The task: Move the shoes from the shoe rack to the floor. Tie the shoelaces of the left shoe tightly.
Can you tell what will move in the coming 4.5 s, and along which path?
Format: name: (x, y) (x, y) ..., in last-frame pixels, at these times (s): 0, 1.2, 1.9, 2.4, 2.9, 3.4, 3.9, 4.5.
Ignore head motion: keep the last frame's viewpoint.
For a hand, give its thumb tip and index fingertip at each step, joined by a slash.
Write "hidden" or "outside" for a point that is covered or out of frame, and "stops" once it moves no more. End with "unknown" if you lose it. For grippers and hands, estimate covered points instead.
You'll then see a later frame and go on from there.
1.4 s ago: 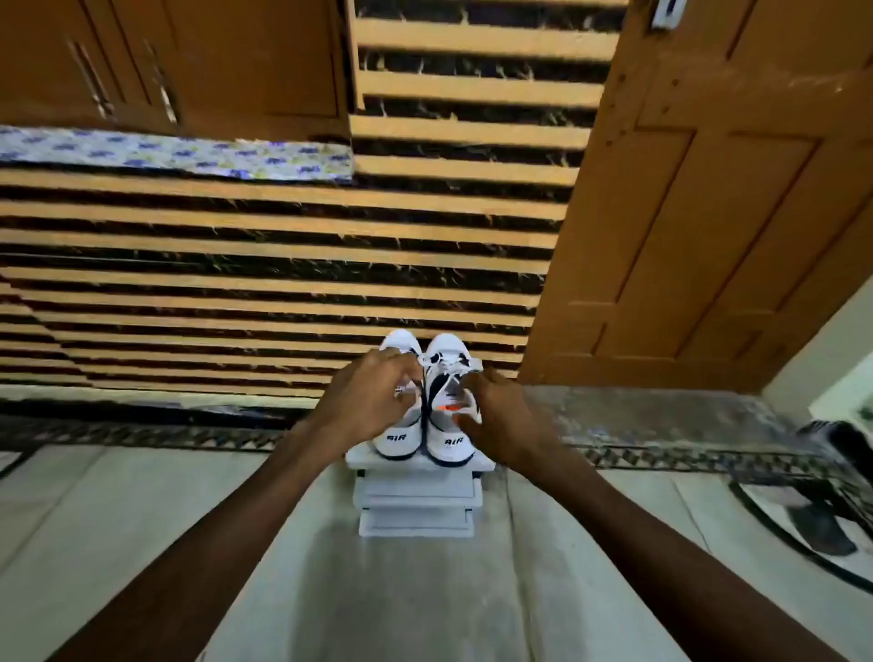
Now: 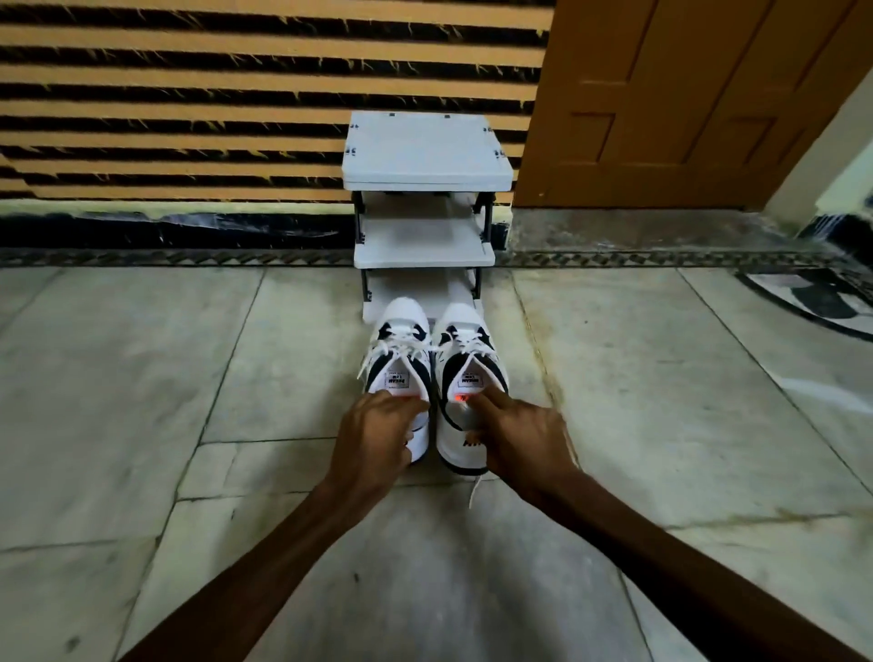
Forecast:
white and black sneaker: (397, 385) (415, 360) (403, 373) (403, 374) (401, 361) (406, 375) (398, 391) (400, 394)
white and black sneaker: (468, 388) (470, 360) (463, 362) stops
left hand: (396, 449)/(420, 420) (414, 371)/(417, 374) (398, 369)/(392, 351) (404, 361)/(396, 352) (378, 294)/(392, 313) (405, 364)/(392, 366) (396, 385)/(391, 374) (401, 381)/(389, 374)
right hand: (488, 450)/(475, 421) (461, 388)/(460, 381) (445, 390)/(442, 377) (405, 358)/(403, 357) (414, 267)/(408, 290) (441, 352)/(452, 353) (399, 372)/(402, 370) (423, 373)/(427, 378)

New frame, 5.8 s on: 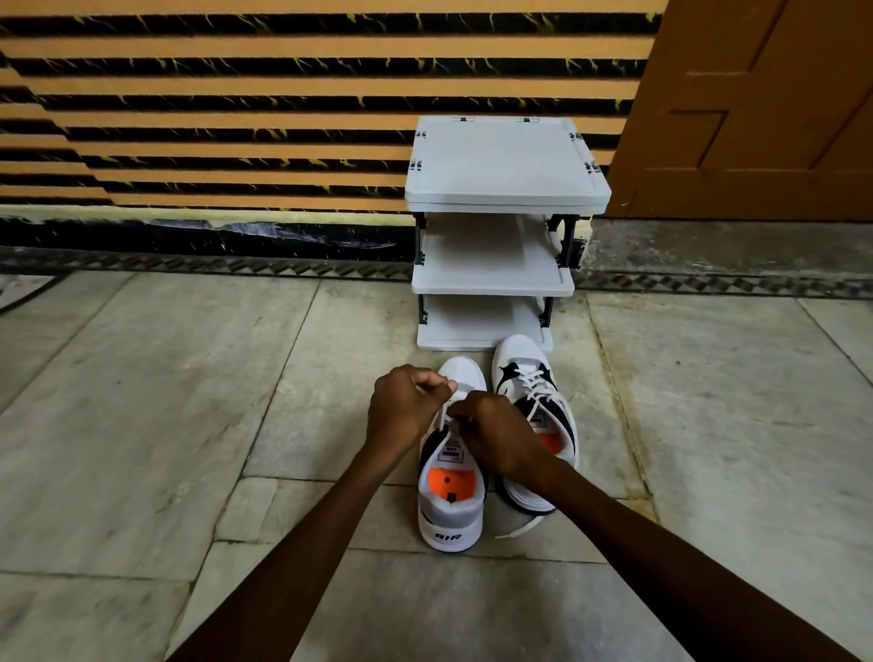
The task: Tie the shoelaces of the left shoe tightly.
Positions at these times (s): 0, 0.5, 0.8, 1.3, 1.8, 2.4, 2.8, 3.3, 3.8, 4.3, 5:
left hand: (452, 379)/(449, 384) (440, 411)/(450, 410) (434, 401)/(433, 406) (446, 436)/(449, 431) (458, 420)/(456, 420) (450, 402)/(443, 403) (435, 427)/(435, 420) (367, 415)/(375, 393) (445, 432)/(442, 431) (411, 436)/(416, 436) (440, 432)/(440, 432)
right hand: (455, 423)/(453, 432) (457, 401)/(459, 426) (435, 396)/(447, 419) (452, 415)/(456, 418) (460, 418)/(457, 415) (458, 421)/(458, 416) (460, 423)/(459, 419) (467, 415)/(468, 425) (468, 427)/(462, 418) (526, 400)/(534, 387) (464, 443)/(468, 438)

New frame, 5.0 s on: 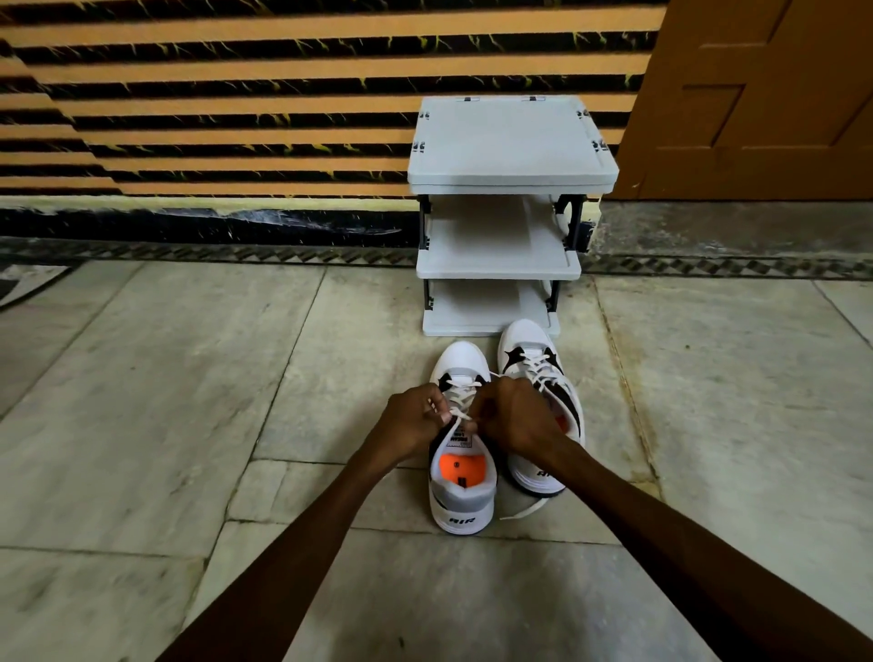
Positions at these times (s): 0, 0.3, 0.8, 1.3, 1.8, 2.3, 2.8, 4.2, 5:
left hand: (445, 415)/(444, 415) (455, 417)/(457, 412) (464, 432)/(458, 418) (456, 417)/(444, 424) (439, 363)/(449, 378) (451, 380)/(455, 367) (451, 391)/(455, 380) (463, 406)/(468, 375) (447, 408)/(452, 380)
right hand: (468, 426)/(473, 421) (483, 414)/(480, 408) (486, 420)/(490, 413) (486, 425)/(492, 423) (483, 370)/(476, 380) (479, 373)/(468, 377) (472, 388)/(461, 381) (463, 389)/(466, 403) (477, 411)/(472, 396)

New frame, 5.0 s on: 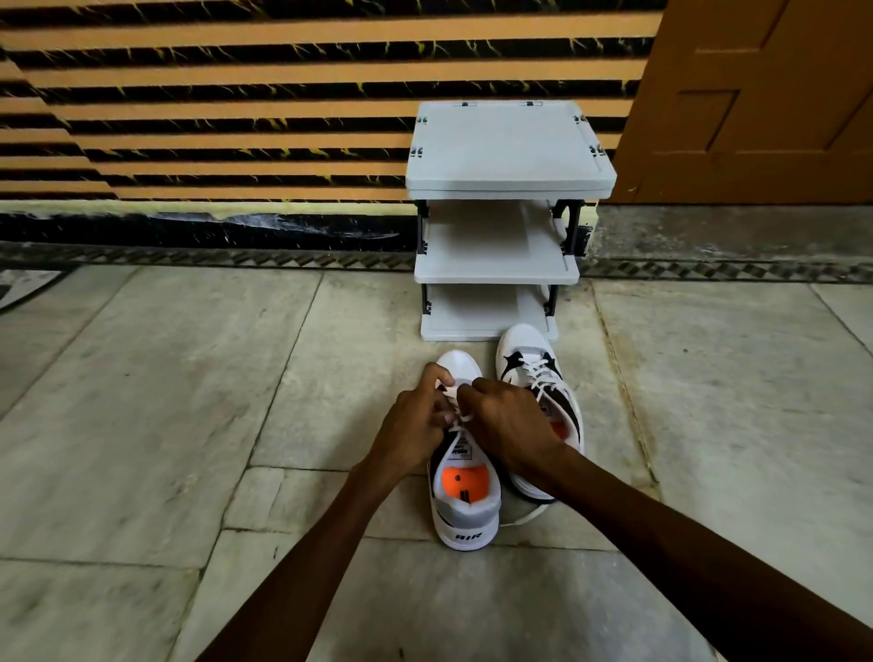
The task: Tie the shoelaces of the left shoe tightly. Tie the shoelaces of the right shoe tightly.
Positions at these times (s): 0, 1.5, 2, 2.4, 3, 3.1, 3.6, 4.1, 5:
white and black sneaker: (462, 449) (459, 449) (460, 448) (460, 448) (458, 449) (459, 448) (458, 450) (457, 446) (423, 406)
left hand: (445, 414)/(450, 386) (437, 391)/(427, 408) (432, 385)/(415, 394) (433, 387)/(416, 396) (431, 390)/(417, 399) (431, 388)/(417, 398) (438, 407)/(437, 411) (466, 457)/(446, 407) (482, 386)/(488, 371)
right hand: (476, 416)/(470, 401) (464, 395)/(473, 411) (469, 415)/(480, 431) (468, 418)/(479, 434) (471, 422)/(480, 438) (470, 421)/(478, 437) (484, 445)/(475, 431) (477, 449)/(476, 447) (532, 390)/(529, 380)

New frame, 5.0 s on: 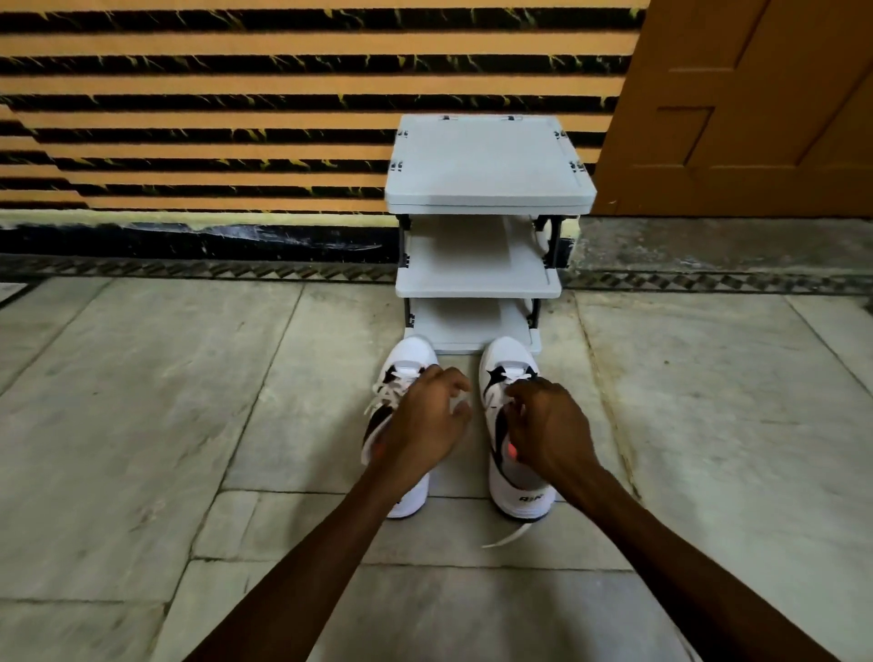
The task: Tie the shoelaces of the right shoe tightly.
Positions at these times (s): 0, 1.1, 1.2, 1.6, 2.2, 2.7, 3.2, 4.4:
white and black sneaker: (514, 427) (513, 461) stops
left hand: (462, 405)/(468, 389) (509, 449)/(509, 443) (509, 436)/(502, 435) (499, 408)/(501, 415) (506, 436)/(504, 436) (509, 417)/(511, 421) (504, 393)/(511, 404) (524, 426)/(510, 421)
right hand: (513, 408)/(510, 397) (544, 429)/(556, 424) (537, 427)/(562, 414) (526, 426)/(531, 422) (539, 418)/(549, 432) (529, 408)/(522, 420) (521, 387)/(521, 403) (535, 406)/(532, 401)

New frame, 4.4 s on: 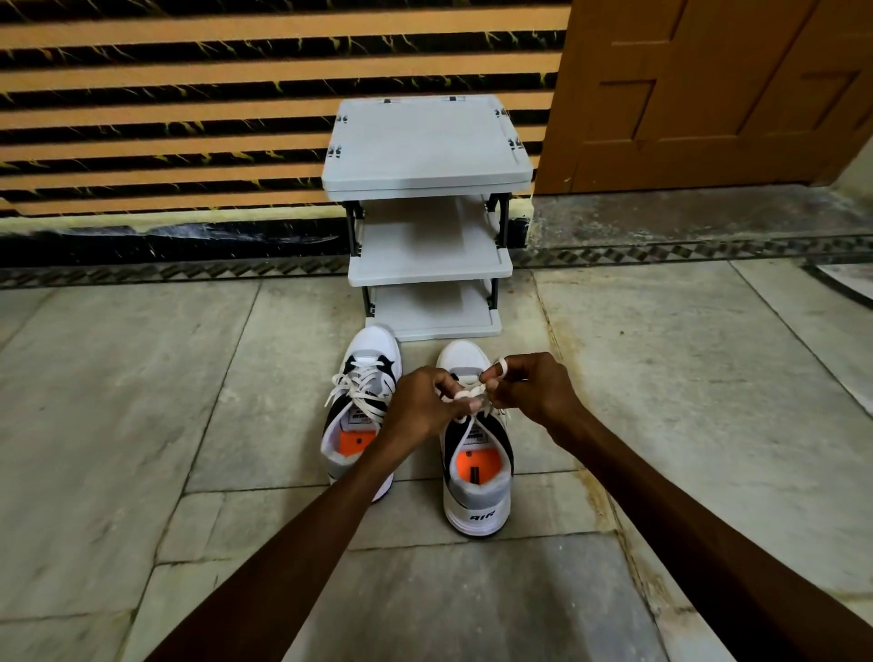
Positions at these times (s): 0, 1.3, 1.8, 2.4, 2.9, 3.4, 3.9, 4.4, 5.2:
left hand: (480, 403)/(466, 400) (470, 410)/(458, 391) (452, 412)/(450, 410) (463, 380)/(465, 374) (457, 390)/(463, 380) (466, 382)/(466, 370) (453, 390)/(466, 382) (467, 395)/(489, 374) (463, 402)/(475, 378)
right hand: (490, 383)/(487, 379) (486, 414)/(489, 400) (500, 419)/(506, 420) (500, 380)/(487, 376) (492, 378)/(482, 380) (493, 385)/(484, 381) (505, 397)/(490, 389) (490, 398)/(474, 389) (474, 406)/(494, 376)

